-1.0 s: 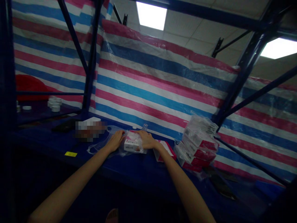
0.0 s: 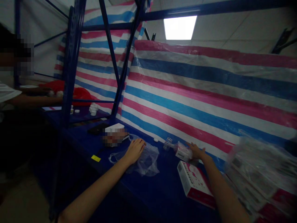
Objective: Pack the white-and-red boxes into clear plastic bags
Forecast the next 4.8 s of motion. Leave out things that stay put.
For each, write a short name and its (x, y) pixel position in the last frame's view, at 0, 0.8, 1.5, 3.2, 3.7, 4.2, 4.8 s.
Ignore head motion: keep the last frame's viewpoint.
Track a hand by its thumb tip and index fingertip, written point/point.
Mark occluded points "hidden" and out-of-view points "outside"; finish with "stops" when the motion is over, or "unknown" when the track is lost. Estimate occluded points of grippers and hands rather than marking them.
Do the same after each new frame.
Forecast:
clear plastic bag: (142, 159) (147, 164) (152, 171) (159, 167) (162, 184) (158, 177) (173, 211)
left hand: (144, 147)/(146, 146) (133, 168)/(133, 165) (146, 187)/(154, 186) unknown

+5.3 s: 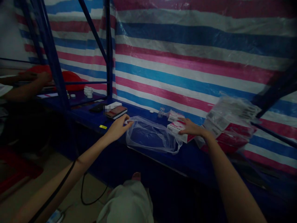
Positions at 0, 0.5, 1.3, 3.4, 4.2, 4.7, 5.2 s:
white-and-red box: (180, 131) (155, 140) (146, 120) (148, 125) (147, 128) stops
clear plastic bag: (151, 136) (151, 125) (133, 120) (150, 123) (150, 119) (148, 121) (147, 124)
left hand: (133, 122)/(130, 121) (138, 118)/(138, 124) (145, 132)/(148, 128) (144, 125)/(148, 117) (138, 99)/(138, 103) (143, 101)/(142, 102) (152, 107)/(152, 106)
right hand: (179, 132)/(179, 119) (166, 138)/(148, 125) (151, 119)/(147, 113) (145, 125)/(142, 119) (172, 118)/(172, 115) (169, 104)/(164, 102) (147, 111)/(145, 110)

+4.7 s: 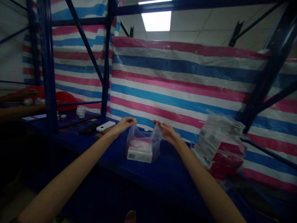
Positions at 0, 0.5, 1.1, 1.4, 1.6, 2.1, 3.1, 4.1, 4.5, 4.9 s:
clear plastic bag: (142, 143) (141, 147) (141, 149) (143, 146) (142, 149) stops
left hand: (137, 121)/(136, 123) (146, 127)/(146, 127) (129, 127)/(128, 130) (143, 141)/(141, 127) (140, 138)/(137, 140) (137, 133)/(137, 138) (139, 136)/(137, 137) (142, 138)/(142, 140) (140, 135)/(140, 135) (124, 135)/(124, 136)
right hand: (162, 124)/(157, 122) (141, 131)/(139, 131) (138, 127)/(134, 128) (142, 129)/(141, 136) (142, 133)/(141, 138) (140, 136)/(138, 135) (144, 136)/(142, 134) (144, 136)/(143, 134) (147, 135)/(145, 134) (155, 149)/(152, 150)

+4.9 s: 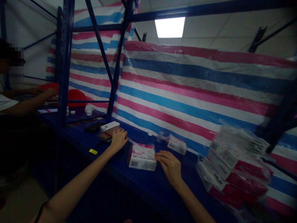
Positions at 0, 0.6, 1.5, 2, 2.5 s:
white-and-red box: (142, 157) (141, 157) (177, 152) (174, 150) (174, 150)
clear plastic bag: (142, 155) (140, 155) (177, 149) (174, 148) (174, 148)
left hand: (127, 138)/(126, 138) (125, 144)/(130, 140) (127, 145)/(130, 146) stops
right hand: (157, 157)/(154, 157) (143, 174)/(143, 144) (173, 157)/(174, 145) (157, 159)/(155, 157) (161, 159)/(158, 156)

